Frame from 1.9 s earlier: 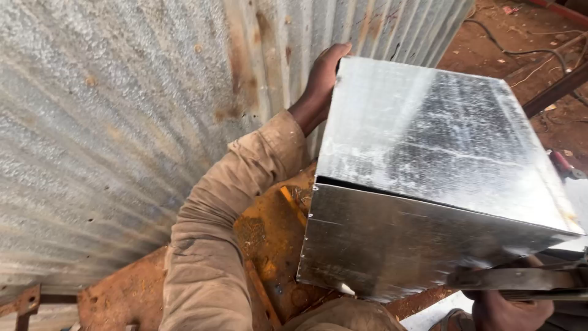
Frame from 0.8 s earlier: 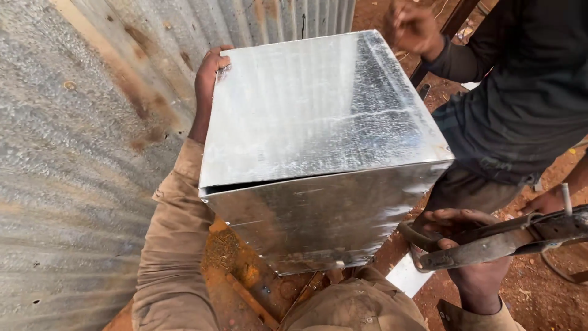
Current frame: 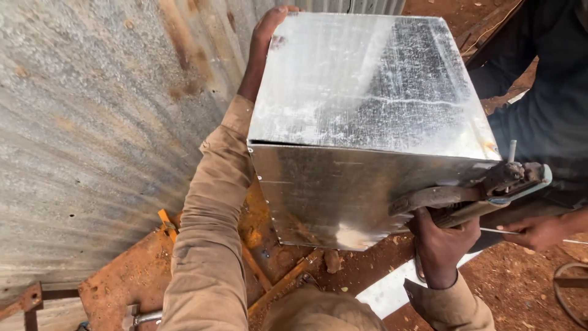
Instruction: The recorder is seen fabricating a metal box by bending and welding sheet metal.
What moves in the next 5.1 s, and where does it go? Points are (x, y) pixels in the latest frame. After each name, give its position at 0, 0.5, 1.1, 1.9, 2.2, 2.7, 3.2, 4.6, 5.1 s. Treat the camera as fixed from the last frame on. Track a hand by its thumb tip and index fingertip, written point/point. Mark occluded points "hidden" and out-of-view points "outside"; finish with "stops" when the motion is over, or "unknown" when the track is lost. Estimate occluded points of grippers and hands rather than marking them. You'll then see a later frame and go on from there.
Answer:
galvanized sheet metal box: (363, 133) (383, 146) (378, 149) (350, 124) (342, 113) (327, 122) (336, 127) (344, 123) (343, 124)
welding electrode holder with cable: (473, 196) (471, 224) (464, 248) outside outside outside outside hidden hidden
left hand: (293, 22)/(307, 11) (303, 29)/(314, 22) (300, 15)/(317, 17) (294, 147)/(285, 89) (292, 137)/(276, 85) (278, 129)/(255, 55) (280, 114)/(249, 39) (289, 108)/(260, 50) (287, 108)/(260, 49)
right hand: (419, 203)/(440, 195) (426, 215)/(463, 204) (432, 226)/(453, 229) (524, 211)/(538, 193) (529, 109)/(541, 90) (549, 94)/(557, 71) (506, 100)/(506, 86) unknown

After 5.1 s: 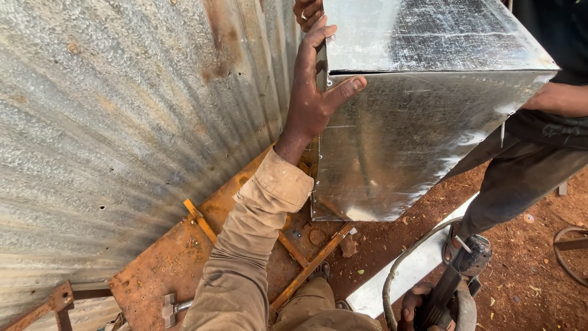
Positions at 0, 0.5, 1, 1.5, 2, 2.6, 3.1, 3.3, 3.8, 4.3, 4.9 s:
galvanized sheet metal box: (418, 92) (426, 100) (421, 104) (430, 96) (432, 98) (426, 105) (429, 110) (426, 105) (425, 105) (425, 107) (430, 102)
welding electrode holder with cable: hidden (452, 283) (463, 280) (530, 239) (507, 207) (524, 208) (515, 210) (510, 207) (500, 209) (497, 210) (502, 205)
left hand: (362, 84)/(332, 32) (369, 92)/(340, 43) (359, 89)/(339, 41) (361, 92)/(348, 39) (365, 100)/(348, 38) (365, 96)/(351, 42) (360, 97)/(339, 37) (357, 96)/(337, 36) (363, 104)/(335, 37) (362, 105)/(341, 45) (362, 96)/(344, 34)

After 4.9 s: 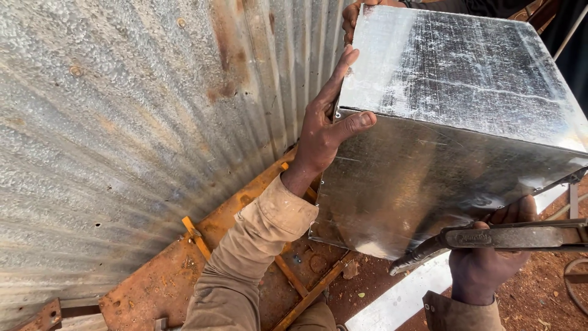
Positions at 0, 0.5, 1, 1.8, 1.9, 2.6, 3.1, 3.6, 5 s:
galvanized sheet metal box: (446, 124) (435, 120) (421, 124) (418, 125) (418, 125) (416, 125) (447, 120) (454, 115) (447, 119)
welding electrode holder with cable: (524, 236) (526, 232) (520, 228) (513, 230) (514, 232) (515, 228) (458, 245) (366, 197) (365, 201)
left hand: (373, 119)/(354, 53) (357, 11)/outside (355, 4)/outside (349, 5)/(354, 5) (348, 6)/(353, 5) (353, 2)/(358, 9) (399, 6)/(397, 21) (359, 71)/(359, 80) outside/(372, 15)
right hand: (481, 223)/(526, 196) (464, 222)/(505, 199) (460, 215)/(504, 193) (450, 217)/(497, 198) (450, 217)/(497, 199) (449, 214)/(494, 196) (428, 218)/(469, 202) (382, 198)/(384, 166) (377, 198)/(383, 168)

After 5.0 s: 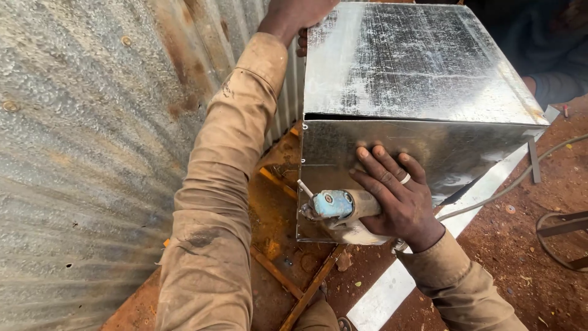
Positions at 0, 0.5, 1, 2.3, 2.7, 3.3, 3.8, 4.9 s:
galvanized sheet metal box: (409, 112) (416, 114) (416, 116) (415, 118) (403, 119) (402, 135) stops
welding electrode holder with cable: (340, 206) (344, 200) (345, 195) (337, 196) (333, 209) (387, 237) (390, 224) (391, 224)
right hand: (352, 201)/(353, 171) (353, 197)/(356, 165) (358, 195)/(358, 164) (358, 197)/(356, 165) (350, 204)/(348, 175) (370, 216)/(384, 191) (373, 205)/(387, 182) (370, 203)/(388, 180)

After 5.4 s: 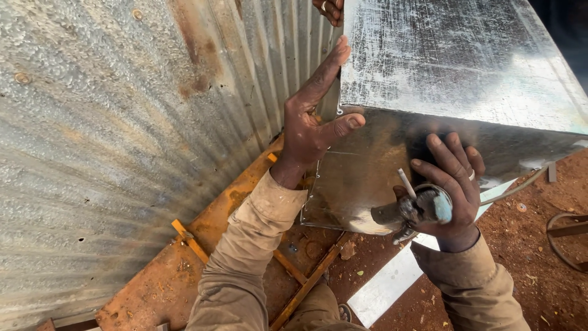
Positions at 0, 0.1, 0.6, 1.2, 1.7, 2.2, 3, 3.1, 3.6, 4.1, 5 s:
galvanized sheet metal box: (441, 106) (438, 105) (421, 99) (409, 101) (412, 102) (413, 105) (421, 107) (420, 106) (416, 105) (414, 106) (424, 105)
welding electrode holder with cable: (416, 209) (426, 220) (441, 187) (442, 181) (434, 189) (424, 188) (418, 192) (416, 191) (415, 192) (416, 196) (396, 189)
left hand: (363, 122)/(342, 57) (361, 120)/(339, 55) (368, 123)/(346, 56) (366, 151)/(350, 57) (370, 160)/(357, 50) (369, 152)/(361, 56) (366, 160)/(364, 58) (366, 160)/(363, 57) (363, 159)/(365, 58) (369, 159)/(364, 56) (358, 147)/(350, 57)
right hand: (397, 185)/(416, 162) (402, 193)/(423, 173) (436, 230)/(418, 194) (427, 209)/(431, 183) (416, 215)/(418, 179) (410, 212)/(408, 176) (414, 217)/(413, 183) (413, 215)/(413, 180) (413, 214)/(414, 180) (410, 217)/(407, 190) (399, 211)/(398, 182)

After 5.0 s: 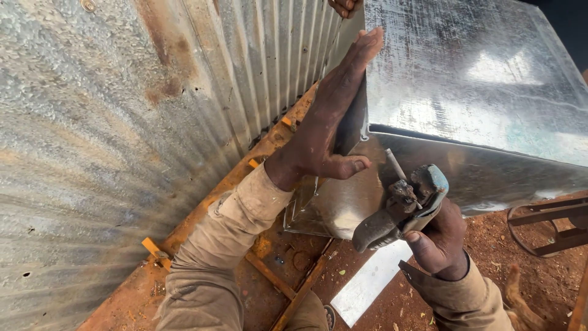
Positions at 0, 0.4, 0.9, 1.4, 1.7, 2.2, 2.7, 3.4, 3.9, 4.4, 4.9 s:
welding electrode holder with cable: (404, 205) (398, 202) (394, 204) (389, 202) (389, 203) (389, 207) (389, 207) (387, 209) (386, 216) (387, 217) (392, 219)
left hand: (370, 165)/(362, 60) (364, 157)/(355, 54) (362, 163)/(354, 60) (354, 161)/(347, 49) (355, 161)/(348, 47) (356, 169)/(355, 54) (357, 167)/(353, 56) (356, 166)/(361, 63) (364, 164)/(371, 70) (367, 167)/(367, 64) (390, 170)/(364, 62)
right hand: (410, 231)/(404, 195) (406, 230)/(402, 195) (405, 229)/(402, 194) (400, 228)/(396, 185) (399, 229)/(397, 186) (400, 232)/(396, 193) (400, 234)/(394, 193) (398, 232)/(393, 195) (399, 236)/(394, 202) stops

